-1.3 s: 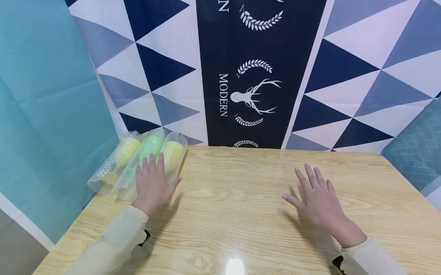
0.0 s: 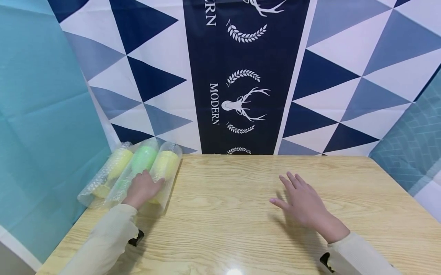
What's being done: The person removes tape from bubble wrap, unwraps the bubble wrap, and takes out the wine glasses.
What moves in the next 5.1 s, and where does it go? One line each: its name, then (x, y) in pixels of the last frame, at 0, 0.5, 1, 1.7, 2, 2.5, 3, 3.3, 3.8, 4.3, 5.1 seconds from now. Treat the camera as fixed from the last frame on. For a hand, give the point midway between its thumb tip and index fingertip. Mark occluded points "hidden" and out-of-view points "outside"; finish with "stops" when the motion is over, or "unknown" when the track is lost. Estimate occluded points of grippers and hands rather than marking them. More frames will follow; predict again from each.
yellow wine glass: (163, 170) (165, 170) (167, 172) (168, 174) (174, 175) (187, 177) (198, 179) (206, 180) (220, 181) (227, 181) (232, 184)
clear bubble wrap sheet: (162, 175) (164, 175) (165, 177) (167, 179) (173, 181) (185, 185) (196, 186) (205, 187) (219, 189) (227, 189) (232, 193)
left hand: (161, 177) (164, 176) (167, 179) (170, 180) (175, 180) (189, 185) (201, 187) (210, 188) (225, 190) (234, 190) (238, 194)
right hand: (283, 188) (281, 188) (274, 184) (258, 179) (255, 177) (251, 178) (245, 180) (243, 180) (242, 182) (246, 182) (249, 188)

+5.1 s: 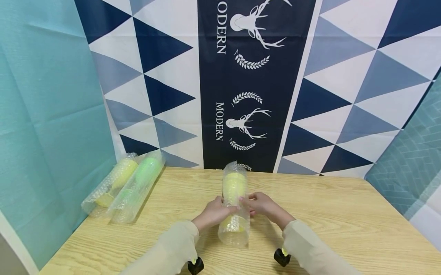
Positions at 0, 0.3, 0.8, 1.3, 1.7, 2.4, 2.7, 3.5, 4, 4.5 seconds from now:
clear bubble wrap sheet: (235, 203) (238, 205) (240, 206) (241, 207) (241, 208) stops
left hand: (239, 205) (241, 209) (242, 210) (244, 212) (245, 214) (248, 214) (249, 215) stops
right hand: (250, 201) (253, 201) (257, 202) (258, 203) (258, 205) (259, 208) (259, 209) (265, 209) (262, 198) (256, 190)

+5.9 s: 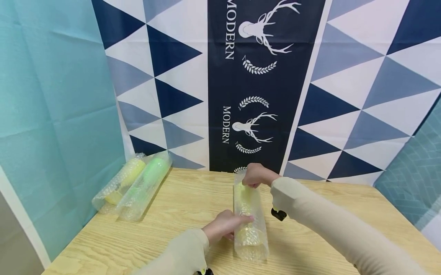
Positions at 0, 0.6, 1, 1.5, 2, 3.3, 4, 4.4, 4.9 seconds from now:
right hand: (257, 183) (248, 185) (249, 184) (249, 182) (255, 182) (260, 181) (261, 183) stops

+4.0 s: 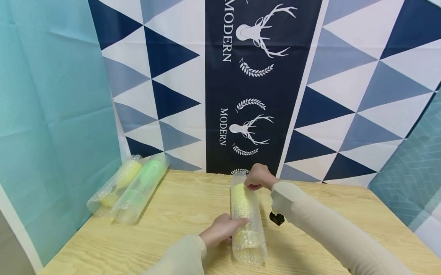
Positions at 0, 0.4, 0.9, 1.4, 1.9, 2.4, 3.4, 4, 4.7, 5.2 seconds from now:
clear bubble wrap sheet: (247, 216) (246, 217) (247, 217) (247, 218) (249, 217) (253, 219) (259, 219) stops
right hand: (258, 185) (258, 185) (261, 186) (262, 187) (265, 187) (277, 187) (298, 199) (273, 216) (268, 242) (273, 242)

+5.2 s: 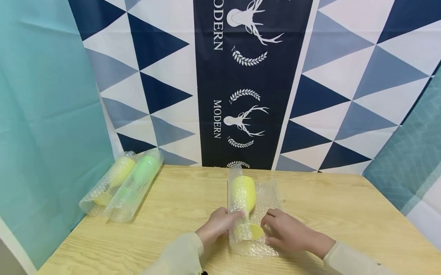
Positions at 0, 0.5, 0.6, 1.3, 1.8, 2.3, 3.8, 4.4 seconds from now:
clear bubble wrap sheet: (254, 212) (252, 213) (252, 212) (251, 213) (250, 213) (247, 212) stops
left hand: (245, 217) (241, 215) (239, 216) (232, 189) (253, 214) (239, 227) (222, 232) (221, 232)

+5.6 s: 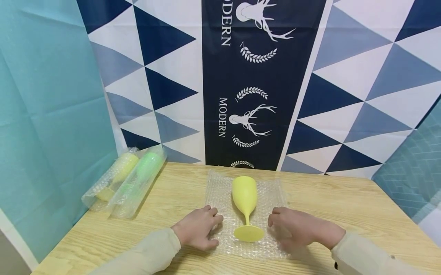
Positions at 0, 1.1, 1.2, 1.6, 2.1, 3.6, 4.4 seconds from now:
right hand: (282, 235) (257, 189) (254, 186) (247, 179) (248, 181) (247, 181) (251, 181)

